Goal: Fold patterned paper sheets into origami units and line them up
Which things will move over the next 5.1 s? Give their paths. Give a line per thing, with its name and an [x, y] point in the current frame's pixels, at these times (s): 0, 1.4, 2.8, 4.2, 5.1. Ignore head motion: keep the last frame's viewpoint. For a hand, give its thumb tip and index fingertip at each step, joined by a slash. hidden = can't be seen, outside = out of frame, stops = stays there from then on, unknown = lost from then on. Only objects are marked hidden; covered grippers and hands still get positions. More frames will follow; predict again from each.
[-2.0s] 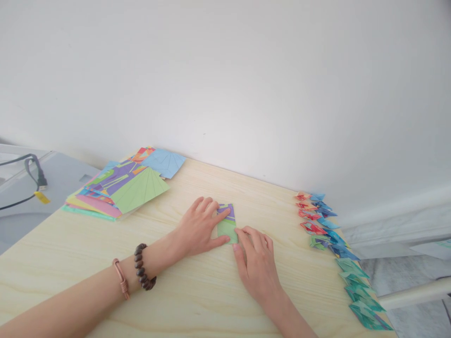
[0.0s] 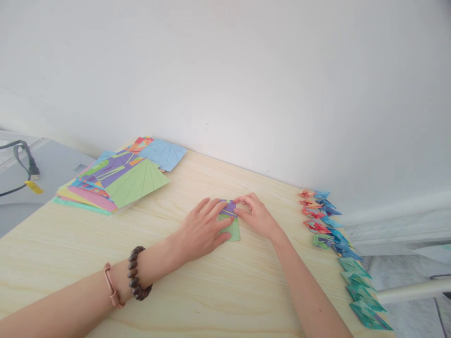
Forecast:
green and purple patterned folded paper: [228, 222] [229, 224] [234, 231] [236, 228] [231, 234]
left hand: [230, 234]/[233, 220] [230, 239]/[233, 207] [237, 220]/[238, 222] [234, 217]/[230, 223] [233, 225]/[233, 227]
right hand: [236, 210]/[233, 202] [244, 250]/[236, 235] [244, 223]/[241, 225] [249, 221]/[248, 223] [242, 227]/[239, 229]

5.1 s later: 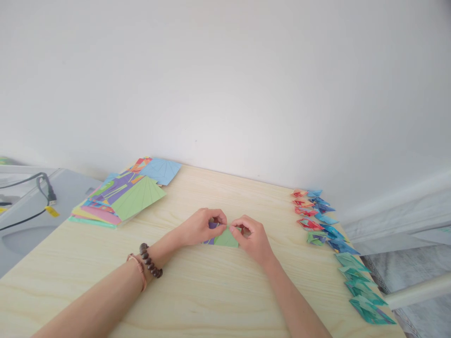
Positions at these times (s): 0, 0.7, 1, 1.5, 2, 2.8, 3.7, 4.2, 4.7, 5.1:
green and purple patterned folded paper: [223, 237] [236, 233] [224, 238] [224, 239] [229, 238] [225, 233] [221, 238] stops
left hand: [224, 227]/[225, 230] [214, 225]/[213, 227] [222, 226]/[222, 226] [217, 228]/[218, 230] [211, 226]/[212, 227] [222, 229]/[220, 231] [219, 233]/[228, 228] [218, 233]/[226, 226] [217, 233]/[226, 226] [218, 233]/[230, 226]
right hand: [233, 229]/[231, 231] [248, 224]/[246, 227] [239, 230]/[236, 231] [238, 229]/[236, 233] [243, 231]/[241, 232] [237, 226]/[239, 226] [241, 240]/[229, 231] stops

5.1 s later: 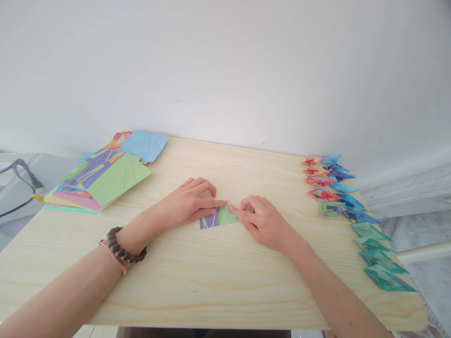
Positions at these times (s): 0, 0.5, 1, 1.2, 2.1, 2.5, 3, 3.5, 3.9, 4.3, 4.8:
green and purple patterned folded paper: [218, 217] [219, 217] [219, 216] [219, 216] [221, 217] [221, 220] [221, 221] [215, 218] [212, 222] [219, 225] [210, 230]
left hand: [215, 211]/[229, 204] [214, 211]/[229, 204] [215, 211]/[228, 204] [215, 211]/[228, 203] [224, 212]/[226, 205] [230, 211]/[224, 205] [230, 212]/[223, 205] [222, 205]/[224, 207] [222, 208]/[223, 211] [217, 208]/[219, 211] [221, 214]/[221, 215]
right hand: [244, 219]/[229, 209] [244, 219]/[229, 208] [245, 220]/[229, 208] [245, 221]/[230, 208] [244, 221]/[235, 211] [241, 212]/[240, 211] [238, 217]/[241, 213] [232, 206]/[233, 207] [231, 211]/[231, 215] [241, 212]/[243, 215] [232, 216]/[233, 219]

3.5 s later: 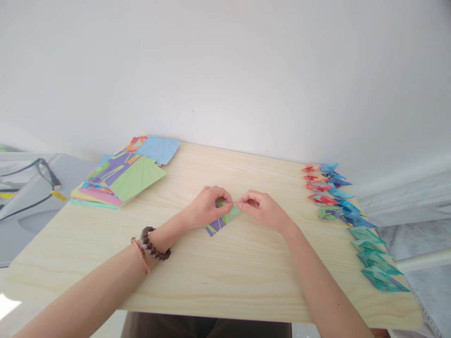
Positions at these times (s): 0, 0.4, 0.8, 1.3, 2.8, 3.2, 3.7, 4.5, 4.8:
green and purple patterned folded paper: [223, 217] [221, 220] [227, 222] [219, 227] [221, 224] [219, 224] [222, 218] [218, 223] [219, 224]
left hand: [229, 205]/[231, 207] [229, 207]/[230, 210] [225, 207]/[226, 210] [228, 213]/[229, 213] [229, 208]/[226, 210] [229, 209]/[228, 213] [228, 203]/[224, 206] [229, 209]/[221, 217] [228, 209]/[218, 220]
right hand: [238, 205]/[239, 207] [238, 210]/[238, 214] [247, 211]/[248, 214] [239, 215]/[240, 218] [240, 214]/[240, 215] [237, 211]/[237, 217] [241, 209]/[245, 217] [240, 212]/[241, 220] [239, 212]/[242, 224]

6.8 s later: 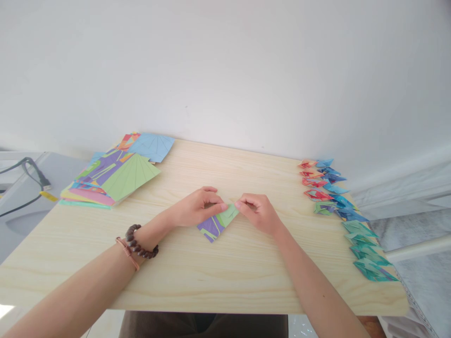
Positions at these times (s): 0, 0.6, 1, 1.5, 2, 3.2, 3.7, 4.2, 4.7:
green and purple patterned folded paper: [217, 221] [217, 223] [218, 218] [219, 216] [218, 221] [227, 216] [226, 195] [225, 192] [226, 190]
left hand: [227, 208]/[216, 217] [228, 217]/[224, 216] [228, 208]/[224, 215] [228, 207]/[228, 206] [227, 208]/[227, 209] [217, 207]/[225, 205] [216, 197]/[220, 192] [222, 206]/[225, 198] [222, 201]/[224, 199]
right hand: [237, 204]/[242, 214] [235, 205]/[243, 215] [237, 204]/[243, 214] [236, 205]/[238, 212] [237, 208]/[237, 214] [240, 203]/[241, 190] [230, 212]/[227, 200] [233, 203]/[229, 203] [234, 201]/[232, 200]

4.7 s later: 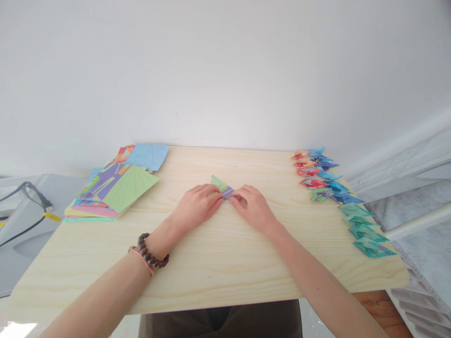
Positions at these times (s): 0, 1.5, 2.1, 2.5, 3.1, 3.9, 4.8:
right hand: [233, 198]/[231, 198] [235, 190]/[241, 194] stops

